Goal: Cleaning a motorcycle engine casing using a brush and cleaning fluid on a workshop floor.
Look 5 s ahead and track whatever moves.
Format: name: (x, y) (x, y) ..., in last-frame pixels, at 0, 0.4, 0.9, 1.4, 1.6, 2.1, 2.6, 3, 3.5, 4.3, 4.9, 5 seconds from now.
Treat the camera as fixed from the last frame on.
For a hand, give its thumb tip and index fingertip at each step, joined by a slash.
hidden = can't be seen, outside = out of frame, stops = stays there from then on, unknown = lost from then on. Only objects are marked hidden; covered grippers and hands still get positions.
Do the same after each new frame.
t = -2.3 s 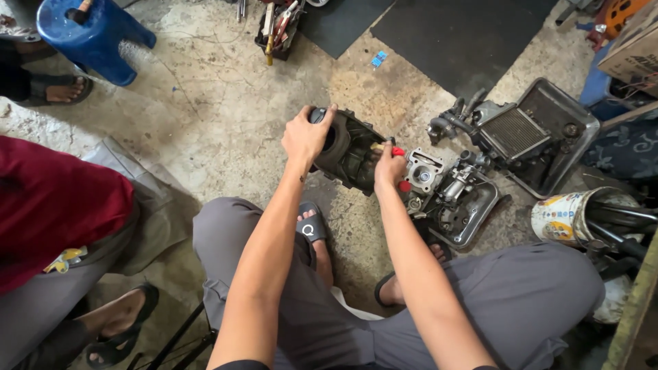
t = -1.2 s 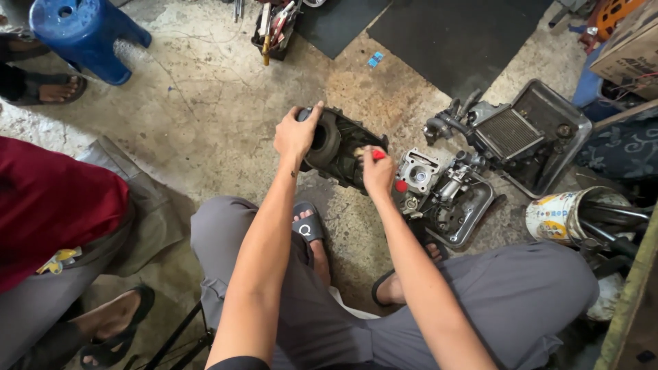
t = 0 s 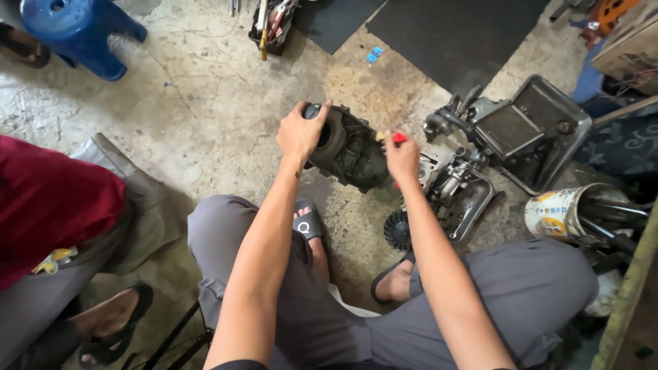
red-handled paintbrush: (389, 138) (386, 148) (372, 176) (363, 169) (368, 169) (369, 174) (389, 150) (400, 148) (396, 146) (388, 155) (386, 154) (393, 155)
right hand: (383, 133)/(387, 142) (379, 142)/(379, 157) (369, 169)/(369, 175) (360, 168)/(358, 170) (363, 166)/(362, 168) (362, 171)/(365, 179) (384, 146)/(382, 158) (401, 143)/(398, 150) (400, 141)/(396, 145) (399, 152)/(391, 152) (399, 156)/(391, 154) (409, 160)/(399, 154)

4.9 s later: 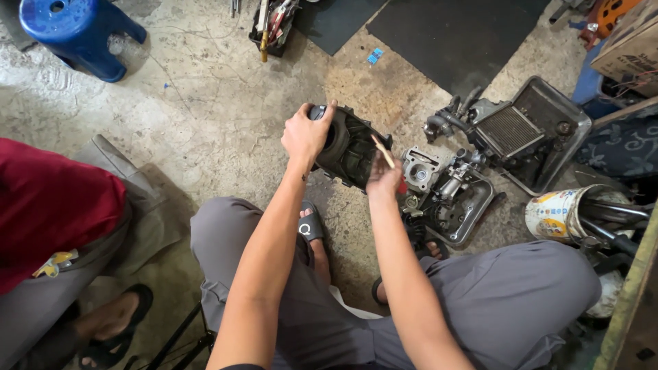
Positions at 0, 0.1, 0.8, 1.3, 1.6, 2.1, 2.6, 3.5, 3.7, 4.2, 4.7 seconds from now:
red-handled paintbrush: (387, 155) (394, 156) (386, 157) (375, 166) (371, 171) (364, 177) (354, 176) (365, 176) (357, 186) (358, 188) (378, 168)
left hand: (334, 102)/(318, 110) (334, 102)/(318, 111) (335, 103)/(317, 110) (327, 105)/(312, 112) (317, 109)/(305, 115) (316, 114)/(304, 116) (315, 118)/(303, 117) (316, 117)/(303, 117) (315, 115)/(302, 116) stops
right hand: (400, 157)/(392, 155) (410, 161)/(400, 155) (385, 146)/(386, 159) (371, 161)/(369, 168) (366, 168)/(363, 172) (359, 174)/(359, 179) (352, 171)/(349, 180) (360, 175)/(358, 179) (351, 186)/(350, 184) (351, 190)/(351, 187) (373, 164)/(374, 160)

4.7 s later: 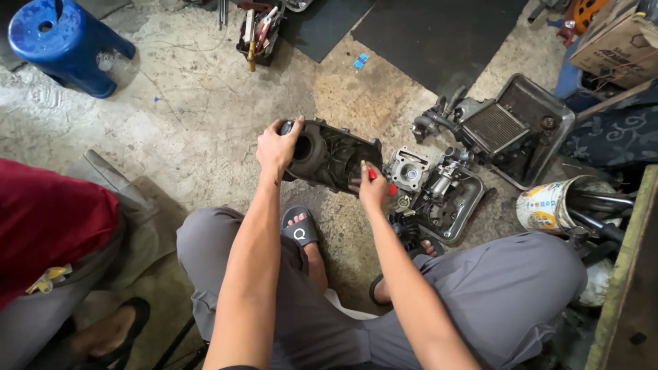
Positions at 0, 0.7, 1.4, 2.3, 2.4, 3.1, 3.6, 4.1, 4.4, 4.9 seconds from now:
red-handled paintbrush: (368, 172) (373, 162) (378, 163) (386, 155) (397, 157) (431, 145) (396, 175) (437, 111) (423, 119) (413, 125)
clear plastic bottle with red cap: (391, 192) (391, 192) (391, 192) (391, 192) (391, 192) (391, 192) (389, 197) (414, 132) (410, 134) (402, 134)
left hand: (302, 119)/(291, 124) (303, 118)/(288, 122) (307, 119)/(291, 124) (304, 117)/(289, 123) (304, 117)/(289, 122) (289, 144)/(282, 132) (280, 136)/(273, 135) (282, 121)/(272, 135) (285, 125)/(271, 136) (288, 131)/(272, 135)
right hand: (363, 168)/(364, 164) (384, 161)/(379, 165) (387, 161)/(381, 165) (397, 154)/(386, 159) (406, 149)/(392, 153) (413, 150)/(418, 147) (386, 191)/(402, 185) (428, 123)/(438, 125) (417, 126)/(426, 120) (415, 131)/(417, 110)

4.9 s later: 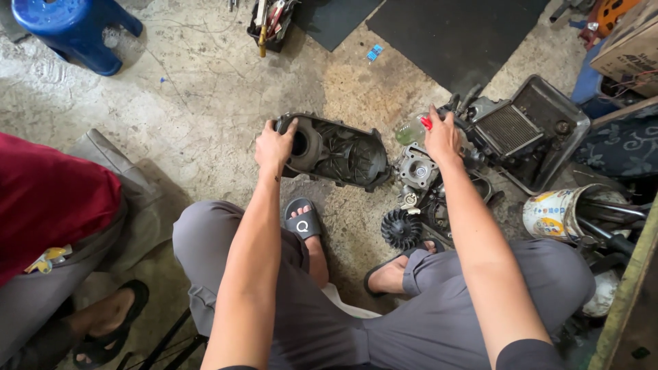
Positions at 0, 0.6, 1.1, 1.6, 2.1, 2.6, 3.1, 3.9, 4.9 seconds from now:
red-handled paintbrush: (424, 121) (384, 134) (376, 168) (385, 161) (387, 159) (386, 163) (390, 160) (382, 158) (388, 150)
left hand: (296, 121)/(279, 124) (291, 109)/(281, 124) stops
right hand: (425, 128)/(429, 106) (377, 134)/(388, 138) (374, 169)/(376, 167) (376, 162)/(385, 172) (377, 159)/(386, 172) (383, 162)/(389, 170) (389, 154)/(384, 166) (382, 150)/(377, 158) (384, 145)/(378, 157)

